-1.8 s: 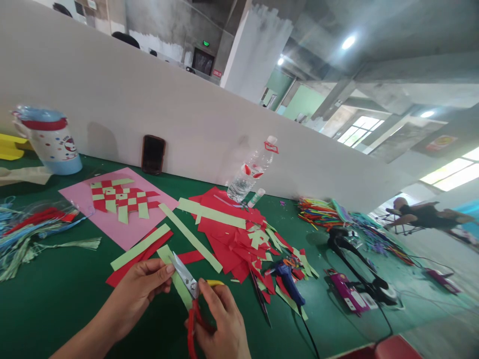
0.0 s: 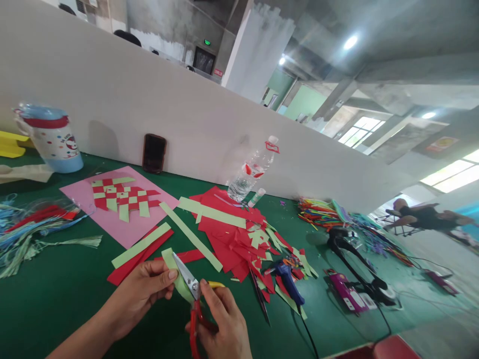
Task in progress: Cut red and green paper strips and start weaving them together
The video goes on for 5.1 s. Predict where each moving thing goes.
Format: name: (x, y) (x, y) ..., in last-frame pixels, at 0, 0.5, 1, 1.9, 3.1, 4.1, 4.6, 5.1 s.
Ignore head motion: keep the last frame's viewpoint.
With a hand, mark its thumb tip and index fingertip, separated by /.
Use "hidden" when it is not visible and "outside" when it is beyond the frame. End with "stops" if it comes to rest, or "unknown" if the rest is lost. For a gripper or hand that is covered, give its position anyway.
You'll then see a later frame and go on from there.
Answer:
scissors with red and yellow handles: (195, 291) (196, 292) (269, 254) stops
light green paper strip: (179, 281) (179, 281) (131, 255) (134, 241) (134, 256) stops
light green paper strip: (191, 236) (191, 236) (191, 236) (194, 234) (207, 270) (204, 269) (208, 266) (211, 267)
left hand: (184, 276)/(177, 279) (182, 277)/(173, 284) (143, 239)/(141, 237) (166, 254)/(172, 242) (185, 269)/(189, 267) (190, 281)/(192, 266) (190, 274)/(192, 275) (191, 282)/(191, 286)
right hand: (199, 315)/(199, 279) (199, 319)/(199, 279) (271, 259)/(276, 244) (199, 245)/(193, 233) (184, 253)/(186, 259) (184, 253)/(191, 238) (185, 251)/(194, 237) (196, 243)/(196, 251)

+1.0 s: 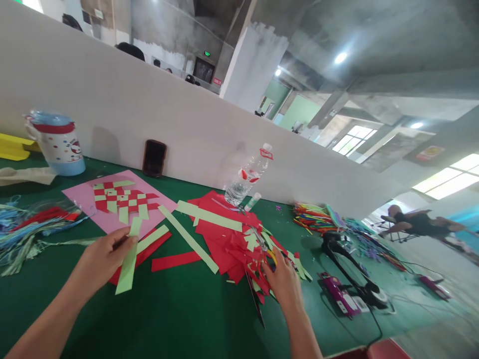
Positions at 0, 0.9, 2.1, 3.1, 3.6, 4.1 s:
light green paper strip: (130, 255) (133, 242) (134, 255) stops
light green paper strip: (189, 238) (188, 233) (185, 270) (184, 269) (186, 267) (189, 268)
left hand: (142, 240)/(140, 239) (164, 255)/(170, 244) (182, 268)/(186, 268) (187, 279)/(189, 267) (187, 272)/(189, 275) (188, 281)/(188, 287)
right hand: (266, 261)/(271, 247) (196, 247)/(191, 236) (182, 253)/(183, 259) (181, 254)/(189, 239) (182, 251)/(191, 238) (193, 243)/(193, 252)

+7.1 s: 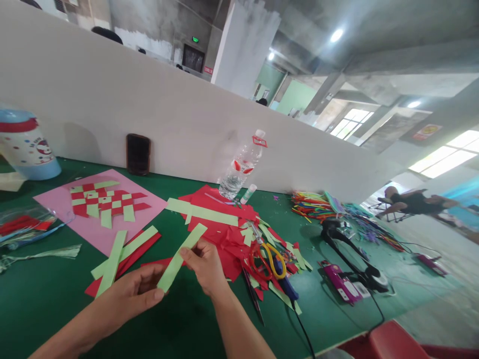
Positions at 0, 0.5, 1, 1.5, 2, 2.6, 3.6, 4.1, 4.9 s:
light green paper strip: (180, 257) (170, 267) (171, 264) (172, 263) (176, 270) (169, 258) (140, 267) (132, 277) (140, 272)
left hand: (167, 287)/(174, 275) (170, 271)/(156, 289) (171, 275)/(155, 290) (169, 275)/(154, 289) (169, 275)/(151, 294) (167, 270)/(153, 287) (144, 248)/(136, 252) (123, 234)/(124, 241) (142, 251)/(135, 252)
right hand: (176, 248)/(183, 257) (163, 258)/(171, 265) (164, 256)/(172, 265) (166, 254)/(177, 265) (189, 236)/(190, 245) (188, 239)/(182, 245) (149, 304)/(154, 305) (148, 313)/(150, 314) (147, 311)/(152, 314)

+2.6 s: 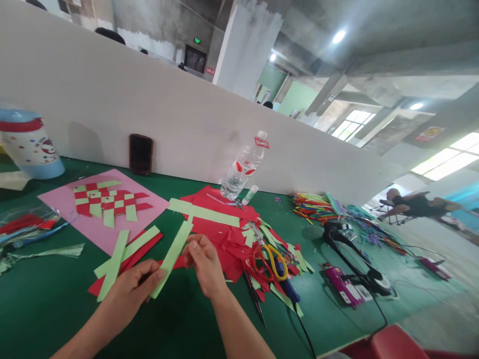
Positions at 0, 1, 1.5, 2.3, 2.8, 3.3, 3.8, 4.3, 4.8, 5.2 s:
scissors with red and yellow handles: (264, 250) (264, 250) (264, 250) (264, 250) (265, 248) (266, 246) (252, 238) (161, 274) stops
light green paper strip: (171, 258) (143, 267) (134, 277) (142, 272) (148, 272) (147, 267) (141, 261) (140, 261) (143, 264) (143, 265)
left hand: (169, 270)/(155, 287) (147, 248)/(139, 252) (126, 234)/(127, 241) (145, 251)/(138, 252) (152, 256)/(147, 259) (146, 249)/(148, 257) (138, 246)/(141, 252) (136, 245)/(139, 249) (143, 248)/(145, 255) (142, 248)/(145, 254)
right hand: (191, 240)/(184, 245) (152, 304)/(156, 305) (150, 313)/(152, 314) (150, 311)/(155, 315) (256, 255)/(251, 244) (268, 252)/(271, 240) (243, 250)/(252, 226) (161, 306)/(163, 264) (158, 309)/(164, 268) (157, 310)/(163, 269)

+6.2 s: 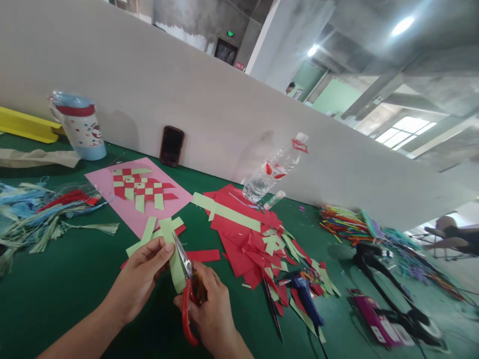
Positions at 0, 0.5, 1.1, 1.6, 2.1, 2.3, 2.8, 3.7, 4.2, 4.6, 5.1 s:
scissors with red and yellow handles: (189, 271) (190, 271) (191, 271) (191, 272) (191, 272) (209, 259) (247, 252) (249, 257) (249, 257) (249, 257) (245, 252)
light green paper strip: (175, 259) (176, 260) (177, 260) (178, 261) (179, 261) (172, 258) (170, 254) (179, 250) (201, 326) (187, 331) (185, 277)
left hand: (179, 242)/(176, 251) (180, 246)/(176, 255) (183, 250)/(178, 257) (184, 254)/(182, 259) (184, 256)/(183, 258) (175, 240)/(172, 247) (174, 238)/(171, 245) (171, 238)/(169, 237) (189, 326)/(203, 299) (205, 305)/(198, 300) (185, 248)/(179, 259)
right hand: (176, 297)/(186, 263) (177, 298)/(187, 263) (176, 299)/(186, 264) (174, 296)/(187, 265) (176, 297)/(186, 265) (200, 274)/(207, 250) (247, 268)/(247, 252) (206, 258)/(206, 270) (223, 267)/(224, 275) (197, 270)/(196, 279) (253, 266)/(251, 256)

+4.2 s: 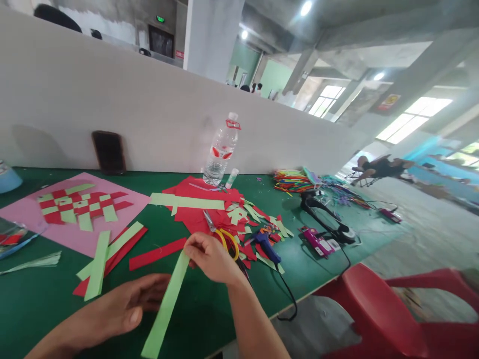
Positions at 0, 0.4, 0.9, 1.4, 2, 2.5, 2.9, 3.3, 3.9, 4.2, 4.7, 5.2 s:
scissors with red and yellow handles: (215, 231) (215, 231) (212, 229) (212, 229) (164, 252) (159, 263) (158, 264) (158, 264) (157, 265) (158, 263) (161, 261) (213, 224)
light green paper strip: (167, 302) (155, 313) (144, 270) (143, 267) (134, 259) (136, 260) (135, 260) (134, 259) (132, 259) (133, 259) (135, 257) (135, 265)
left hand: (147, 305)/(169, 281) (169, 284)/(163, 284) (137, 244)/(137, 257) (133, 244)/(134, 256) (122, 239)/(123, 249) (124, 240)/(123, 249) (125, 239)/(124, 247) (125, 239)/(124, 248) (123, 239)/(121, 249) (124, 239)/(122, 249) (123, 240)/(122, 250) (128, 241)/(128, 253)
right hand: (181, 247)/(185, 253) (160, 260)/(158, 267) (220, 238)/(218, 231) (216, 245)/(220, 226) (167, 277)/(166, 241) (162, 286)/(158, 255) (159, 288)/(157, 255) (159, 290)/(155, 257) (157, 293)/(154, 258) (158, 291)/(155, 256) (160, 283)/(160, 253) (220, 235)/(219, 221)

